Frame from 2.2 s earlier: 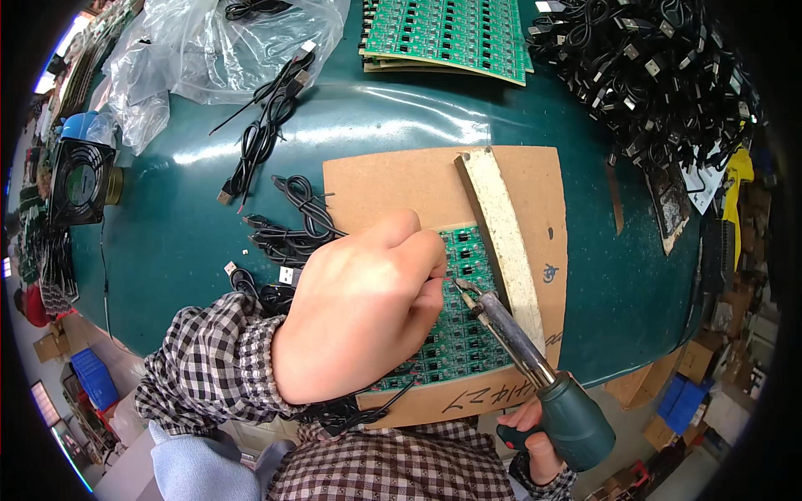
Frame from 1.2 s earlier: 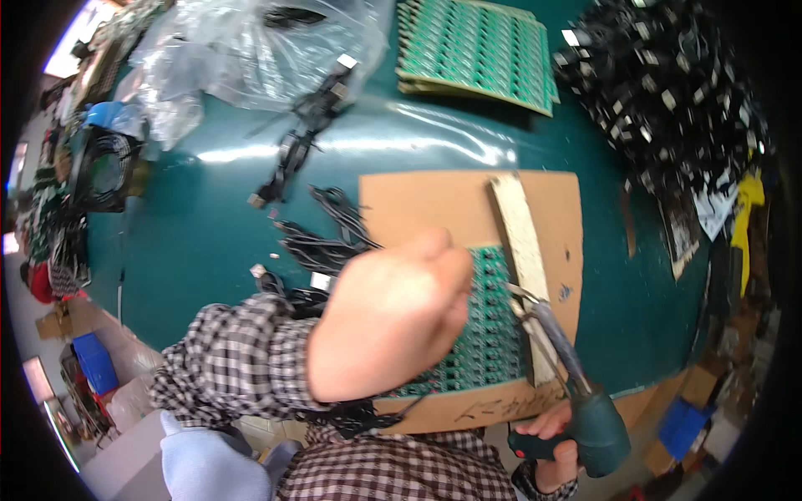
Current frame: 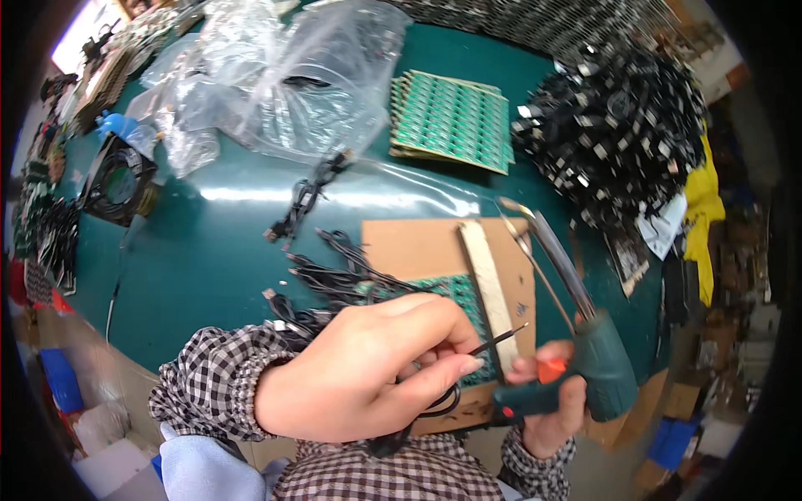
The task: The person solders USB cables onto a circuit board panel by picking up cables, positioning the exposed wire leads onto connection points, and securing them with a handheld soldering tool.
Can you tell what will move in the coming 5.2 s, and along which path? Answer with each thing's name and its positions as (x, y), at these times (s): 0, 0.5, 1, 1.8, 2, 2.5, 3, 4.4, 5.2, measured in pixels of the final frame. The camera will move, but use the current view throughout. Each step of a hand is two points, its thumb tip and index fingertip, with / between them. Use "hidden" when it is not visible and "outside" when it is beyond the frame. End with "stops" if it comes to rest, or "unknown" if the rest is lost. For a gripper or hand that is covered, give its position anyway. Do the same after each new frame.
green soldering gun: (591, 344) (578, 330) (576, 334) (578, 385) (567, 393) (550, 409) (538, 412) (548, 412) (536, 419)
bundled black USB cable: (426, 407) (450, 393) (467, 386) (377, 347) (330, 338) stops
left hand: (457, 368)/(455, 350) (474, 386)/(477, 377) (488, 384)/(481, 381) (431, 318)/(434, 308) (428, 318)/(430, 314) stops
right hand: (565, 385)/(550, 346) (515, 371)/(535, 346) (512, 372)/(533, 348) (572, 406)/(573, 364) (564, 420)/(555, 383) (538, 440)/(523, 421) (525, 439)/(540, 393) (538, 440)/(540, 397) (521, 448)/(534, 401)

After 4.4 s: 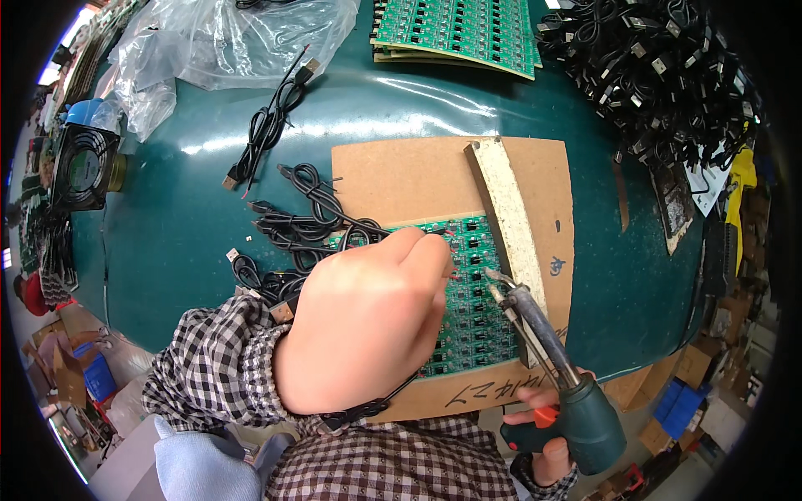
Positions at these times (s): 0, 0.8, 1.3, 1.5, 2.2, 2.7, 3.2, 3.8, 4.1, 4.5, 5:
green soldering gun: (574, 398) (559, 404) (554, 406) (567, 406) (624, 373) (622, 373) (627, 364) (626, 337) (617, 329) (616, 324) (606, 316)
bundled black USB cable: (294, 308) (299, 309) (297, 310) (299, 309) (318, 289) stops
bundled black USB cable: (266, 125) (266, 125) (266, 125) (266, 125) (274, 98) (285, 147) (202, 102) (449, 387) (457, 386) (459, 386) (464, 386)
left hand: (425, 285)/(431, 279) (429, 282)/(430, 282) (429, 283)/(430, 283) (430, 284)/(431, 281) (286, 102)/(270, 89) (301, 121)/(292, 108) (199, 82)/(187, 81) (483, 397)/(487, 385) (489, 391)/(493, 377) (491, 383)/(489, 377) (485, 386)/(488, 379)
right hand: (557, 440)/(566, 374) (536, 446)/(559, 376) (531, 446)/(546, 386) (544, 445)/(528, 421) (615, 411)/(585, 384) (613, 413)/(580, 387) (625, 399)/(621, 335) (532, 381)/(570, 342) (529, 372)/(560, 341) stops

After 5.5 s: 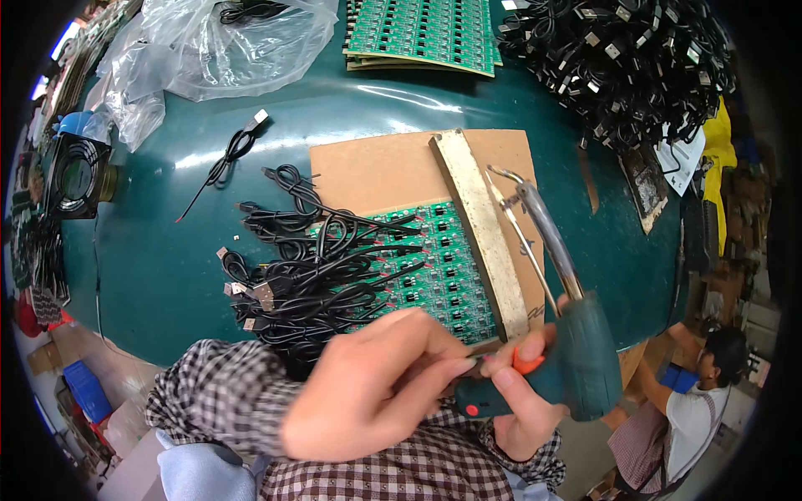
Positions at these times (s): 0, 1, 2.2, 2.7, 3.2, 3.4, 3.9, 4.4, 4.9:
green soldering gun: (576, 323) (554, 381) (552, 388) (590, 371) (677, 325) (669, 334) (566, 380) (560, 374) (573, 383)
bundled black USB cable: (426, 373) (294, 279) (292, 279) (298, 273) (312, 268) (294, 270) (294, 277) stops
left hand: (444, 376)/(445, 366) (406, 285)/(408, 277) (405, 291)/(409, 283) (410, 286)/(412, 280) stops
right hand: (501, 372)/(551, 313) (537, 421)/(519, 401) (530, 423)/(518, 407) (584, 414)/(564, 371) (674, 305)/(666, 290) (661, 342)/(657, 314) (547, 421)/(545, 376) (540, 418)/(541, 371) (556, 422)/(547, 381)

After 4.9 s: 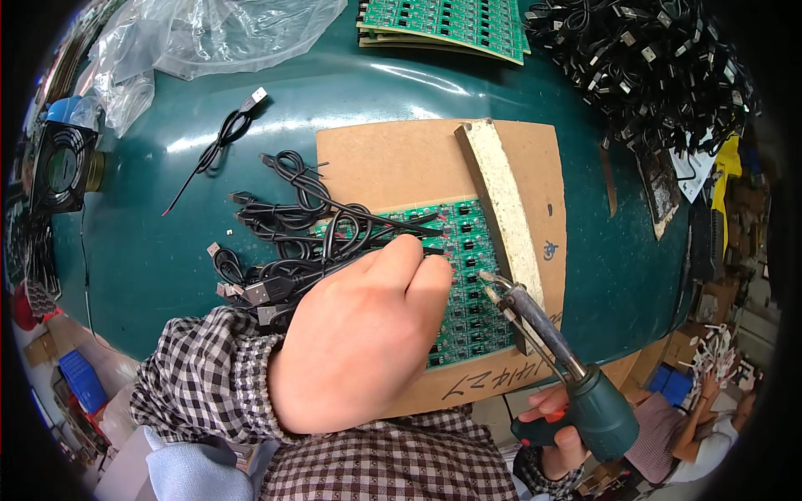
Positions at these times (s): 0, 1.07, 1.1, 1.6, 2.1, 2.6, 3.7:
green soldering gun: (585, 391) (596, 377) (596, 377) (563, 385) (566, 383) (698, 330) (588, 387)
left hand: (424, 292)/(430, 289) (411, 285)/(418, 275) (412, 285)/(418, 277) (418, 275)/(430, 266) (419, 276)/(431, 268) (402, 282)/(416, 278) (429, 275)/(436, 274)
right hand: (568, 431)/(558, 386) (587, 416)/(581, 360) (589, 417)/(583, 361) (548, 427)/(534, 390) (546, 422)/(539, 380) (682, 321)/(680, 302) (576, 426)/(565, 379)

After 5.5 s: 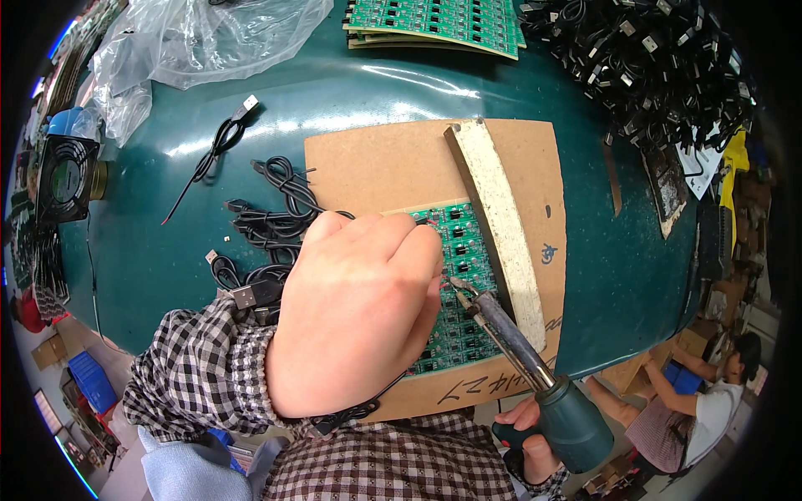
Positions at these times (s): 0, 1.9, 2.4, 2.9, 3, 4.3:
green soldering gun: (555, 398) (554, 399) (552, 398) (562, 400) (571, 397) (589, 388)
right hand: (534, 436)/(523, 410) (530, 438)/(521, 414) (529, 436)/(518, 414) (536, 436)/(523, 415) (548, 433)/(535, 411) (575, 427)/(566, 371)

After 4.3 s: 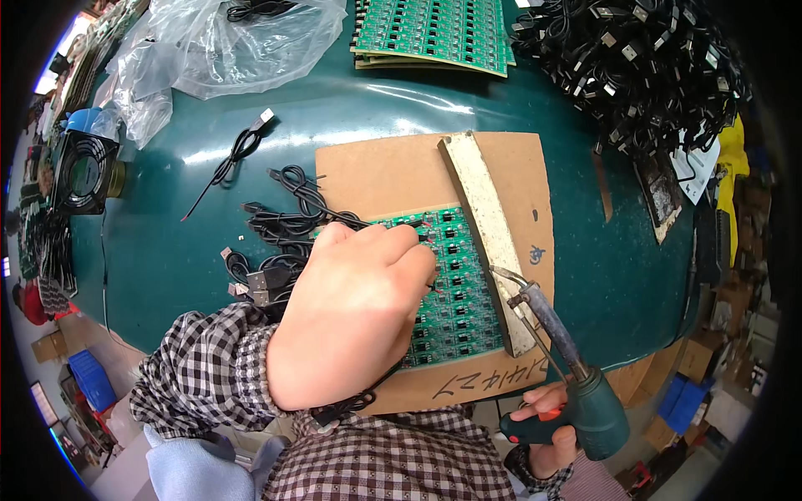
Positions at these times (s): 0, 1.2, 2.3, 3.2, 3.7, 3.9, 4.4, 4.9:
green soldering gun: (584, 391) (554, 407) (545, 407) (544, 407) (543, 408) (543, 409) (557, 410) (627, 368)
bundled black USB cable: (286, 278) (289, 277) (288, 277) (287, 277) (287, 276) (286, 278) (286, 275) (298, 295)
left hand: (409, 288)/(417, 284) (416, 291)/(425, 290) (415, 294)/(423, 290) (415, 294)/(423, 291) (415, 294)/(423, 289) (413, 296)/(420, 291) (414, 294)/(422, 291) (287, 189)/(265, 151)
right hand: (569, 428)/(562, 375) (536, 443)/(520, 418) (519, 447)/(516, 423) (524, 446)/(517, 422) (517, 446)/(514, 426) (517, 445)/(514, 427) (531, 446)/(520, 425) (620, 400)/(601, 371)

